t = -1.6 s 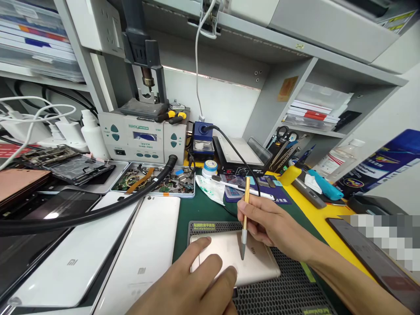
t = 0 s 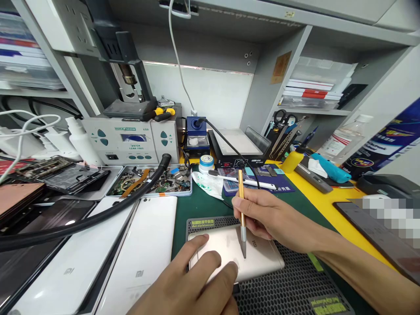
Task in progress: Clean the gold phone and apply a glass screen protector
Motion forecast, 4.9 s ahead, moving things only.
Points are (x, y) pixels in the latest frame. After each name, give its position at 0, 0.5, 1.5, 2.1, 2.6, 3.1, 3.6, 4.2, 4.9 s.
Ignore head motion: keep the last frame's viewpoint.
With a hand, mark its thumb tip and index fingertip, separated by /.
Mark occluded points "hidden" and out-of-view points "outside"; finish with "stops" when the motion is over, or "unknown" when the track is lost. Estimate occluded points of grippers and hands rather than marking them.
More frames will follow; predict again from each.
gold-handled craft knife: (242, 213) (242, 213) (241, 214) (242, 210) (242, 212) (243, 215) (246, 211) (247, 211) (250, 209)
left hand: (225, 283)/(224, 298) (227, 285)/(225, 298) (224, 281)/(228, 292) (224, 286)/(224, 299) (225, 286)/(224, 299) (225, 284)/(226, 297) (227, 288)/(225, 300) (232, 293)/(226, 295) (232, 300)/(227, 292)
right hand: (228, 198)/(242, 219) (229, 197)/(239, 218) (228, 199)/(238, 219) (228, 196)/(239, 216) (229, 199)/(239, 218) (229, 201)/(241, 219) (230, 196)/(242, 216) (231, 198)/(244, 216) (237, 195)/(247, 213)

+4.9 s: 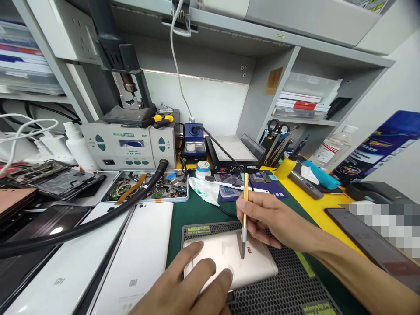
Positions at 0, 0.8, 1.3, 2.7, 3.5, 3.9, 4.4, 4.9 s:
gold-handled craft knife: (245, 215) (242, 220) (242, 221) (241, 223) (243, 229) (242, 224) (246, 224) (247, 214)
left hand: (226, 308)/(222, 300) (225, 300)/(225, 293) (224, 300)/(222, 295) (224, 298)/(221, 301) (223, 296)/(220, 301) (231, 296)/(224, 285) unknown
right hand: (232, 201)/(242, 219) (230, 208)/(241, 224) (229, 209)/(241, 225) (228, 211)/(242, 228) (229, 220)/(242, 236) (234, 202)/(239, 226) (243, 201)/(242, 228) (249, 200)/(236, 216)

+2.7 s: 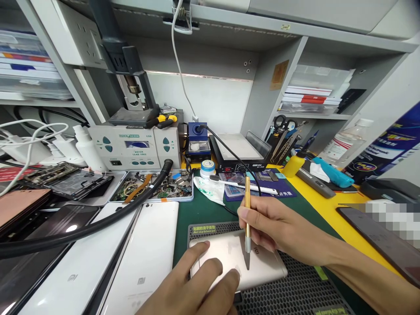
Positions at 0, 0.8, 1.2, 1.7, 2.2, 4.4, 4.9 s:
gold-handled craft knife: (247, 223) (250, 229) (249, 224) (253, 224) (254, 214) (282, 213) (288, 209)
left hand: (231, 300)/(228, 302) (230, 297)/(228, 302) (239, 297)/(231, 286) unknown
right hand: (234, 211)/(248, 228) (235, 220)/(248, 236) (239, 201)/(246, 225) (250, 201)/(249, 228) (255, 200)/(242, 216) (283, 194)/(263, 215) (286, 190)/(272, 213)

